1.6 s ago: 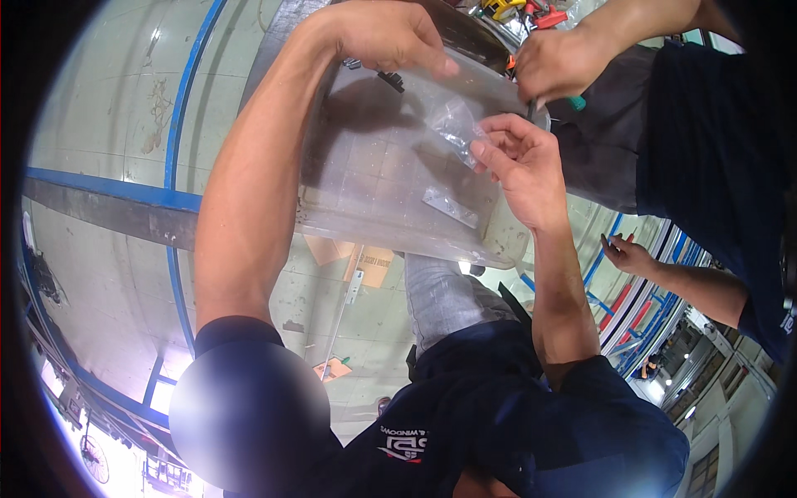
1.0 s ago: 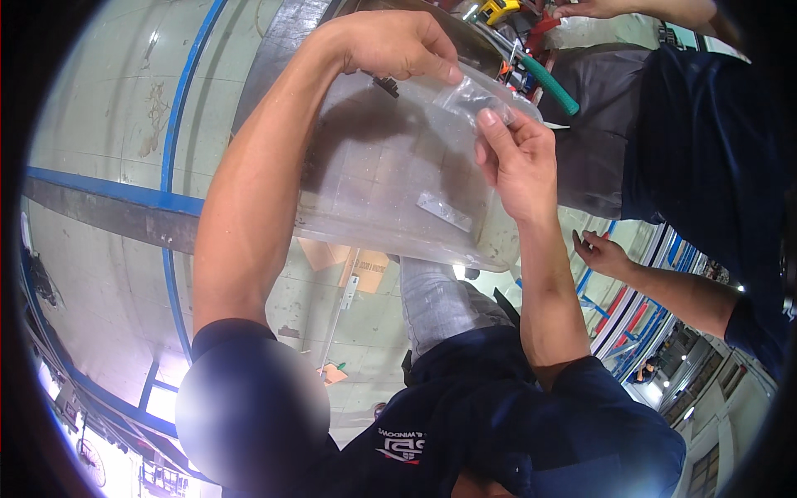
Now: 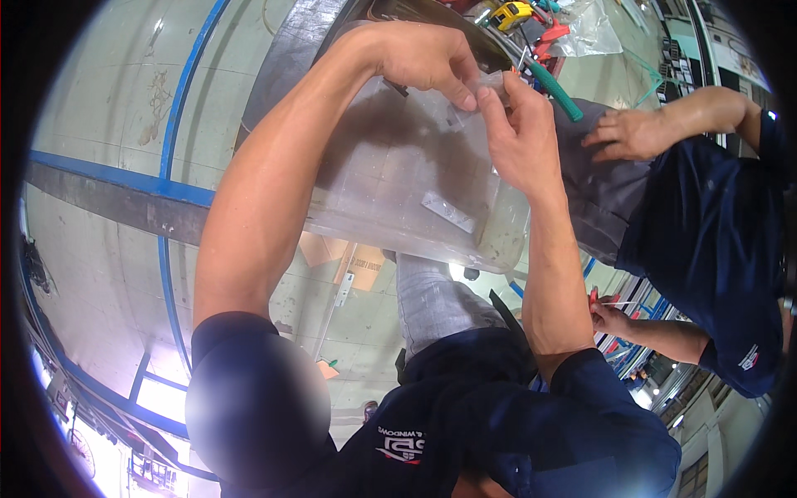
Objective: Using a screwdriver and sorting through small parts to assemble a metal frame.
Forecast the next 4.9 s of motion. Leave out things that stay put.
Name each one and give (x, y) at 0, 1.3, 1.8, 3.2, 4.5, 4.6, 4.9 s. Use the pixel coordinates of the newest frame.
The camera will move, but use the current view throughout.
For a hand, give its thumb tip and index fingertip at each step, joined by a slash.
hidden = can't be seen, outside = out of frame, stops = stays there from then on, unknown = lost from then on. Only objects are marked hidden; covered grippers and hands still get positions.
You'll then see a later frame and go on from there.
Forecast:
small clear plastic bag: (479, 97) (493, 107) (526, 148) (448, 174) (437, 202) (454, 187) (515, 135)
narrow clear plastic packet: (448, 213) (448, 213) (448, 213) (448, 213) (434, 205) (433, 210) (515, 140)
left hand: (474, 110)/(460, 95) (487, 110)/(463, 96) (438, 66)/(425, 69) outside/(513, 37) outside outside outside
right hand: (482, 91)/(495, 108) (507, 82)/(493, 89) (557, 135)/(543, 138) (492, 108)/(499, 110) (451, 223)/(452, 203) (447, 222)/(450, 208) (532, 126)/(541, 118)

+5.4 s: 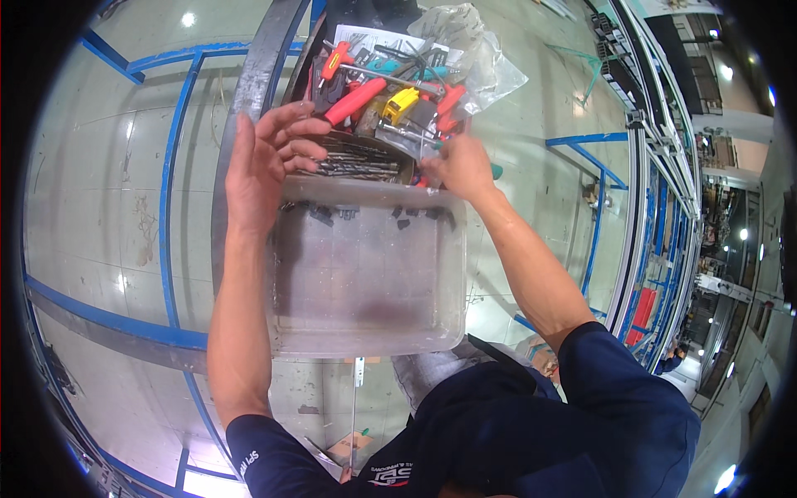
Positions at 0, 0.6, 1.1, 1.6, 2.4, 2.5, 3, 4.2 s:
small clear plastic bag: (431, 156) hidden hidden hidden outside outside hidden hidden
large printed plastic bag: (451, 30) (451, 30) outside (416, 206) (448, 248) (463, 316) (495, 381) (525, 391)
large clear plastic bag: (488, 77) (489, 62) (488, 60) (458, 85) (505, 49) (502, 39) (497, 91) (543, 355)
left hand: (239, 112)/(312, 108) (284, 268)/(313, 228) (459, 260)/(430, 245) (451, 182)/(399, 194) (500, 259)/(437, 204) (503, 324)/(426, 250) (503, 399)/(473, 380) (535, 380)/(504, 370)
right hand: (436, 161)/(453, 160) (458, 71)/(469, 87) (495, 1)/(494, 8) (481, 65)/(484, 65) (533, 16)/(522, 22) (542, 8)/(519, 6) (514, 29)/(452, 50) (546, 368)/(526, 350)

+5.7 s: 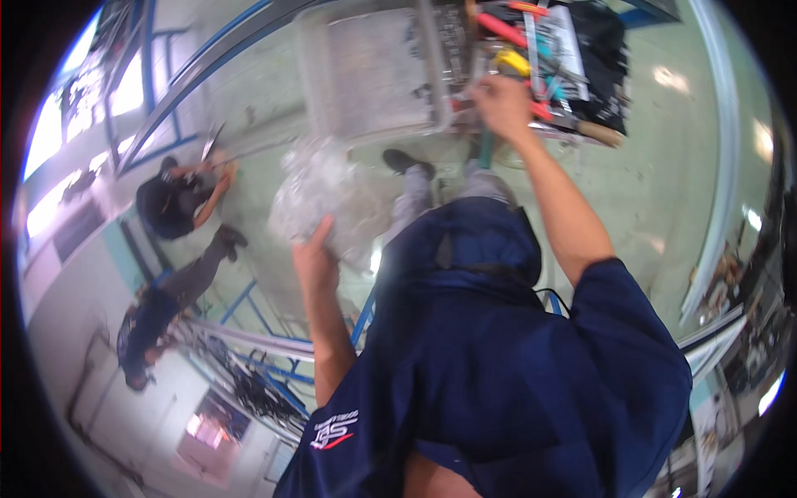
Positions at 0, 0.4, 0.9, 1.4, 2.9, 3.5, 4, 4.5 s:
large printed plastic bag: (321, 205) (341, 185) (330, 209) (333, 211) (333, 196) (332, 208) (331, 199) (341, 188)
large clear plastic bag: (342, 205) (364, 173) (360, 202) (361, 204) (361, 189) (362, 199) (362, 192) (374, 176)
small clear plastic wrapper: (468, 95) (381, 167) hidden hidden hidden hidden hidden hidden
small clear parts packet: hidden hidden hidden (467, 52) hidden hidden (463, 100) (469, 95)
left hand: (329, 218)/(312, 199) (343, 195)/(326, 175) (330, 216)/(317, 202) (324, 218)/(318, 205) (324, 203)/(317, 188) (325, 215)/(322, 201) (324, 207)/(320, 193) (333, 193)/(329, 179)
right hand: (473, 92)/(477, 89) (403, 152)/(411, 157) (453, 89)/(452, 83) (485, 38)/(481, 35) (472, 112)/(472, 109) (472, 111)/(472, 110) (480, 105)/(479, 104) (479, 95)/(461, 91)

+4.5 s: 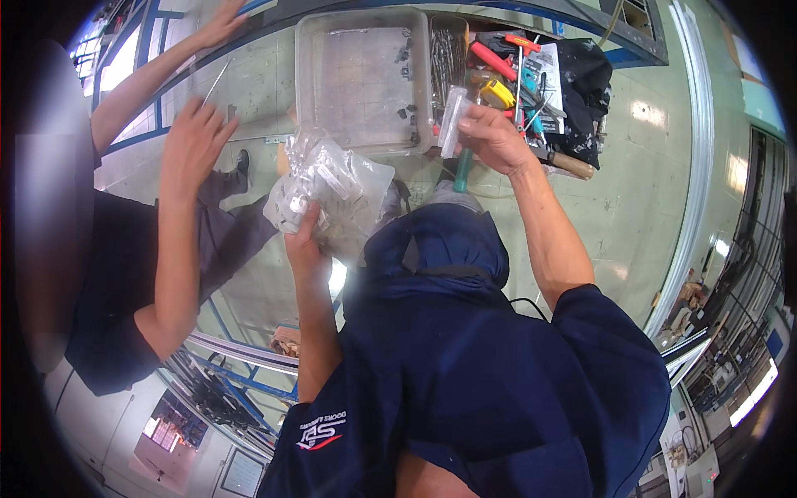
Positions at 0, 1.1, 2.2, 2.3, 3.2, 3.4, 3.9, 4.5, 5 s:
large printed plastic bag: (321, 199) (341, 201) (353, 205) (355, 207) (352, 209) (351, 209) (345, 206) (342, 201) (343, 199)
large clear plastic bag: (354, 190) (373, 199) (396, 218) (397, 220) (391, 220) (390, 220) (384, 214) (384, 209) (382, 205)
small clear parts packet: (453, 121) (460, 123) (501, 115) (501, 114) (496, 110) (500, 107) (520, 106) stops
left hand: (313, 203)/(310, 189) (328, 200)/(321, 182) (344, 219)/(333, 189) (345, 220)/(333, 191) (337, 225)/(325, 199) (338, 223)/(326, 197) (331, 219)/(326, 194) (330, 215)/(325, 189) (329, 211)/(323, 186)
right hand: (463, 122)/(446, 116) (464, 121)/(461, 111) (504, 117)/(504, 123) (505, 120)/(501, 121) (506, 110)/(499, 114) (512, 109)/(505, 113) (536, 103)/(523, 108) (544, 102)/(526, 100) (539, 111)/(527, 108)

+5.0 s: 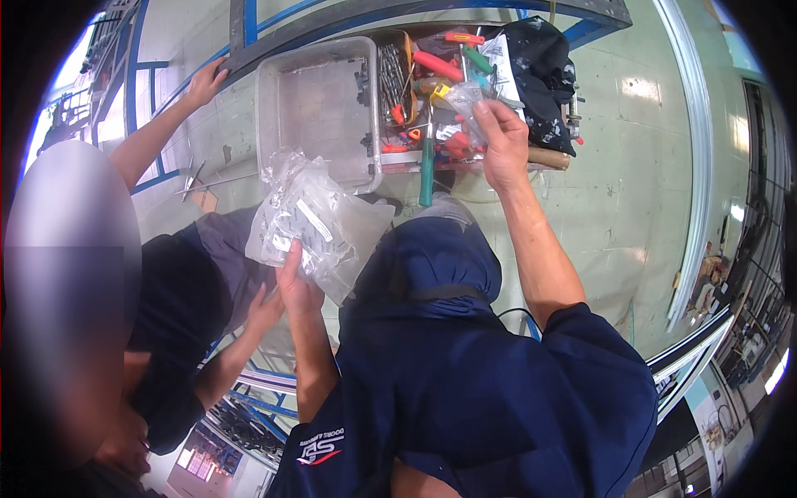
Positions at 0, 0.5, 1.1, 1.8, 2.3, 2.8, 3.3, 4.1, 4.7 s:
large printed plastic bag: (309, 230) (307, 228) (310, 224) (337, 220) (356, 220) (371, 251) (385, 255) (344, 254) (317, 274)
large clear plastic bag: (346, 230) (342, 227) (346, 225) (359, 234) (378, 235) (383, 254) (395, 258) (349, 255) (317, 274)
small clear parts packet: (466, 107) (445, 123) hidden hidden hidden hidden hidden hidden hidden
left hand: (295, 243)/(291, 220) (286, 243)/(288, 222) (300, 235)/(295, 212) (326, 225)/(319, 203) (336, 229)/(330, 205) (341, 265)/(345, 261) (371, 271)/(371, 253) (347, 256)/(354, 244) (320, 273)/(328, 259)
right hand: (479, 107)/(469, 107) (456, 114)/(456, 126) (391, 153)/(402, 145) (355, 216)/(346, 193) (377, 214)/(356, 186) (408, 196)/(359, 207) (387, 247)/(380, 238) (345, 258)/(328, 220) (333, 307)/(323, 269)

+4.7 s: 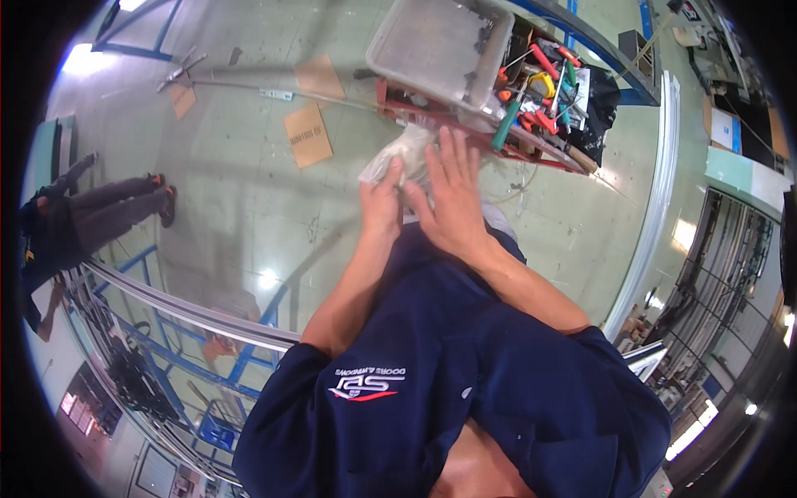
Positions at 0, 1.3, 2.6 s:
large printed plastic bag: (398, 156) (470, 177) hidden
large clear plastic bag: (398, 156) (470, 177) hidden
left hand: (400, 158)/(403, 152) (419, 223)/(419, 223) (407, 204)/(406, 204)
right hand: (409, 197)/(426, 147) (475, 172)/(480, 172) (416, 213)/(413, 204)

